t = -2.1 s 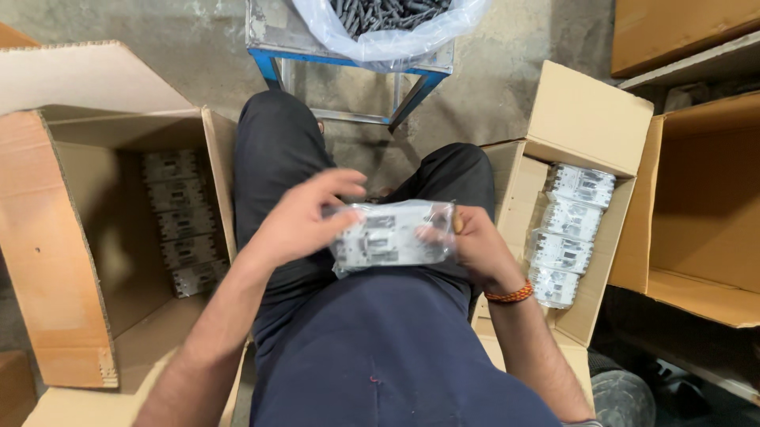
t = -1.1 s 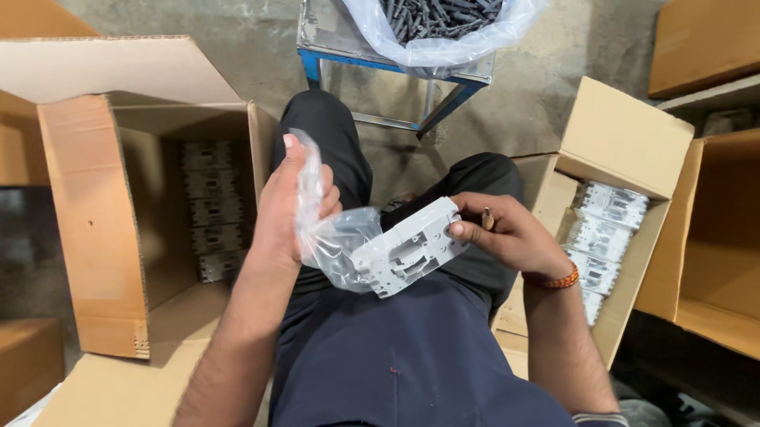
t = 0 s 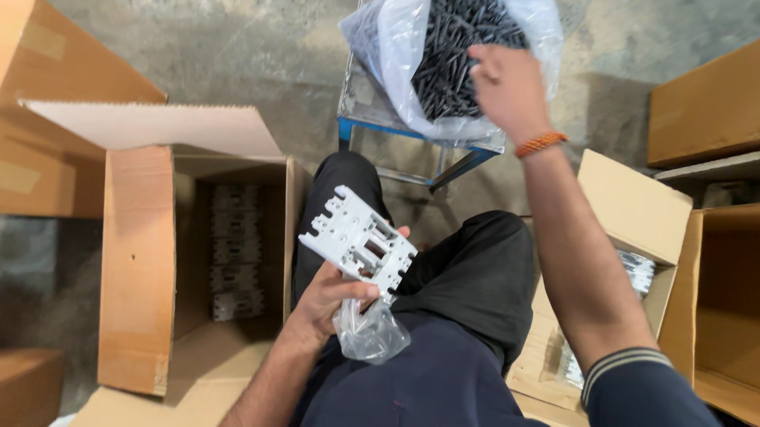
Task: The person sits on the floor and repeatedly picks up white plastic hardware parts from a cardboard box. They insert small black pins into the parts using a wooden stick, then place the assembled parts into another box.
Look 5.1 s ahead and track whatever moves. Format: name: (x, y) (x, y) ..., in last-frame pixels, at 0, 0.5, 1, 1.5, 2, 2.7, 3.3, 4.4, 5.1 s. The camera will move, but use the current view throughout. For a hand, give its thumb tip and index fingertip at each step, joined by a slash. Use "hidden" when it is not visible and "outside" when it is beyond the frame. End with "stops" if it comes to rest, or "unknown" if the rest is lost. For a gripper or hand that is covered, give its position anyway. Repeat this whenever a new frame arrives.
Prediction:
white plastic housing: (359, 243) (376, 239) (379, 245) (379, 248) (378, 249) (393, 278) (395, 264) (424, 299) (451, 255)
clear plastic bag: (372, 330) (391, 334) (392, 331) (395, 328) (399, 321) (388, 322) (380, 322) (367, 259) (376, 249)
wooden stick tool with metal tip: (489, 74) (477, 249) (445, 285) (461, 261) (441, 273) (439, 273) (448, 290) (436, 307) (419, 274)
small black pin: hidden (420, 246) (421, 260) (420, 263) (420, 260) (425, 266) hidden hidden hidden
left hand: (373, 294)/(386, 231) (388, 293)/(407, 242) (396, 301)/(405, 241) (398, 304)/(403, 236) (396, 300)/(399, 229) (404, 298)/(420, 237) (399, 300)/(418, 240) (320, 184)/(344, 214) (324, 223)/(298, 207)
right hand: (476, 69)/(473, 65) (437, 249)/(438, 234) (439, 276)/(436, 260) (433, 273)/(445, 252) (449, 289)/(442, 266) (453, 299)/(448, 270) (458, 296)/(454, 310) (434, 317)/(410, 268) (432, 274)/(415, 256)

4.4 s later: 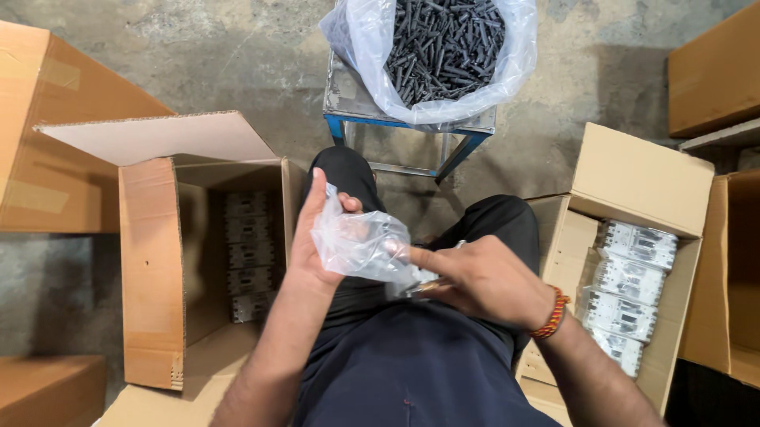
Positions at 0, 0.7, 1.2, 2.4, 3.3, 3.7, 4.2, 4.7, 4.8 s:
white plastic housing: (416, 279) (442, 234) (409, 241) (394, 240) (469, 228) (451, 220) (483, 263) (455, 289) (460, 288)
clear plastic bag: (360, 243) (367, 232) (344, 223) (325, 207) (402, 191) (468, 216) (486, 251) (455, 289) (460, 288)
wooden stick tool with metal tip: (427, 286) (410, 254) (378, 267) (447, 252) (534, 242) (575, 261) (511, 264) (466, 266) (469, 270)
left hand: (313, 173)/(338, 201) (319, 211)/(294, 198) (329, 219)/(329, 213) (345, 202)/(341, 199) (457, 232)/(454, 229) (443, 217)/(443, 223) (492, 271)/(490, 253) (439, 284)/(439, 271) (443, 294)/(446, 271)
right hand: (428, 296)/(399, 248) (424, 255)/(405, 237) (403, 264)/(375, 227) (421, 260)/(436, 243) (502, 232)/(499, 210) (521, 243)/(547, 212) (486, 240)/(478, 240) (466, 284)/(462, 256) (473, 292)/(470, 268)

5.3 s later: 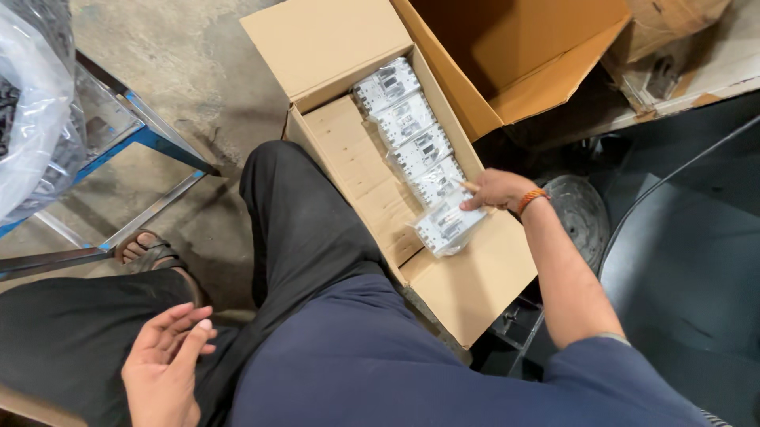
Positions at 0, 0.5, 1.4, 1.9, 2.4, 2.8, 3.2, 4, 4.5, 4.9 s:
white plastic housing: (449, 222) (452, 206) hidden hidden hidden hidden (332, 376) stops
clear plastic bag: (446, 224) (452, 206) hidden hidden hidden hidden (332, 376) stops
white plastic housing: outside outside outside outside outside outside (156, 368) (160, 346) (173, 347) (178, 343)
clear plastic bag: outside outside outside outside outside outside (156, 368) (160, 346) (169, 347) (185, 331)
wooden stick tool with metal tip: (468, 186) (468, 176) hidden hidden hidden hidden (140, 341) (168, 289) (194, 318) (198, 282)
left hand: (206, 326)/(191, 304) (218, 331)/(211, 314) (140, 426)/(139, 424) (178, 404)/(177, 409) (176, 403)/(172, 413) outside outside outside/(57, 413) outside/(56, 422) (71, 426)/(73, 409)
right hand: (460, 210)/(476, 205) (466, 192)/(469, 177) unknown

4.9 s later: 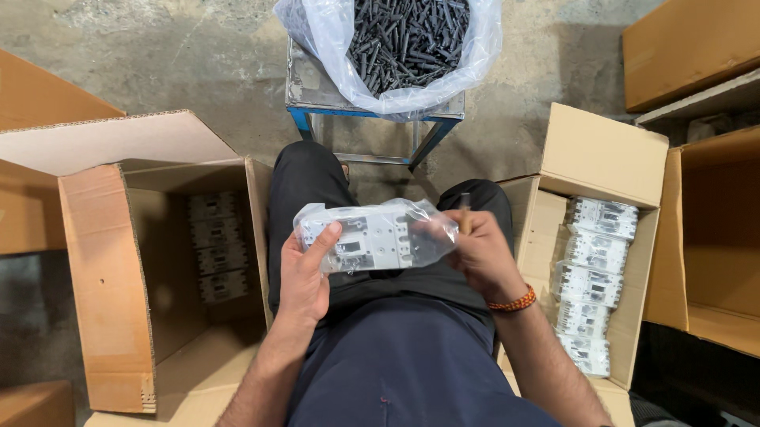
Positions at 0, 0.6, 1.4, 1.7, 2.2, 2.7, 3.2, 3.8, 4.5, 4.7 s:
white plastic housing: (361, 240) (373, 238) (390, 252) (366, 272) (317, 239) (307, 233) (322, 227) (303, 238) (330, 256) (353, 262)
clear plastic bag: (374, 237) (379, 237) (299, 295) (313, 343) (317, 333) (319, 333) (329, 329) (327, 322) (344, 311) (342, 314)
wooden stick tool with metal tip: (464, 218) (449, 222) (461, 216) (408, 167) (399, 23) (419, 215) (364, 268) (373, 250) (381, 256) (392, 251)
small black pin: hidden hidden hidden hidden hidden (370, 230) (363, 236) (355, 243) (361, 246) hidden
left hand: (334, 229)/(334, 220) (310, 220)/(346, 218) (278, 219)/(326, 229) (355, 309)/(385, 257) (326, 270)/(335, 232) (323, 271)/(331, 206) (344, 271)/(345, 243) (333, 268)/(315, 202) (349, 275)/(342, 213) (354, 276)/(360, 214)
right hand: (428, 230)/(420, 230) (416, 244)/(416, 226) (430, 235)/(415, 217) (395, 184)/(386, 171) (390, 38)/(404, 36) (383, 231)/(386, 219) (379, 266)/(361, 243) (388, 267)/(381, 244) (396, 269)/(391, 255) (405, 273)/(404, 253)

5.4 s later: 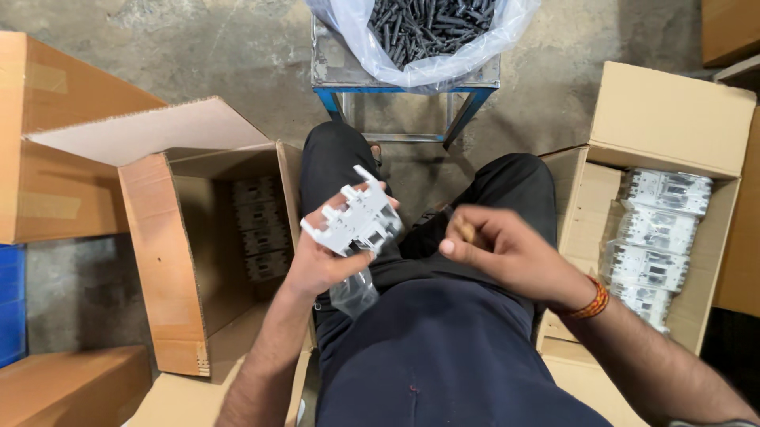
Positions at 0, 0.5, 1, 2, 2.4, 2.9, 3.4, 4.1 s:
white plastic housing: (354, 216) (420, 240) (417, 248) (397, 215) (404, 239) (381, 189) (415, 185) (474, 220)
clear plastic bag: (354, 292) (342, 297) (330, 192) (338, 206) (302, 190) (332, 210) (336, 167) (473, 207)
wooden stick tool with metal tip: (462, 227) (410, 210) (431, 235) (371, 246) (439, 228) (452, 210) (484, 197) hidden
left hand: (372, 254)/(376, 190) (383, 264)/(387, 202) (280, 176)/(288, 159) (330, 213)/(297, 188) (273, 179)/(266, 166) (309, 177)/(306, 171) (389, 190)/(384, 185) (489, 244)/(493, 214)
right hand: (437, 242)/(452, 247) (410, 241)/(372, 192) (433, 257)/(413, 224) (383, 245)/(361, 214) (416, 241)/(411, 207) (409, 210)/(417, 169) (441, 189)/(440, 184) (491, 199)/(483, 205)

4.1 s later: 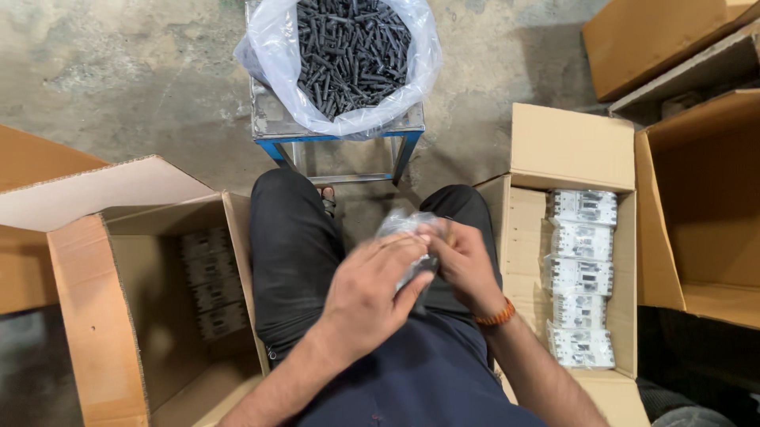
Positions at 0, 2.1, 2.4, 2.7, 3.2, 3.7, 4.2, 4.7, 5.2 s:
white plastic housing: (410, 255) hidden hidden hidden (475, 215) stops
clear plastic bag: (407, 243) hidden hidden hidden (475, 215) stops
white plastic housing: (223, 320) (223, 320) (221, 305) (219, 287) (270, 265) (308, 277) (307, 276) (321, 272) (361, 246)
clear plastic bag: (223, 320) (223, 320) (221, 305) (219, 287) (263, 262) (318, 273) (317, 270) (330, 270) (278, 260)
wooden stick tool with metal tip: hidden hidden hidden hidden (330, 246) (395, 236) (398, 279) (394, 240) (421, 239)
left hand: (416, 278)/(415, 249) (213, 308)/(214, 316) (205, 297)/(206, 304) (203, 280)/(210, 283) (279, 303)/(269, 263) (288, 282)/(283, 267) (265, 269)/(276, 261) (244, 257)/(289, 248) (196, 249)/(219, 245)

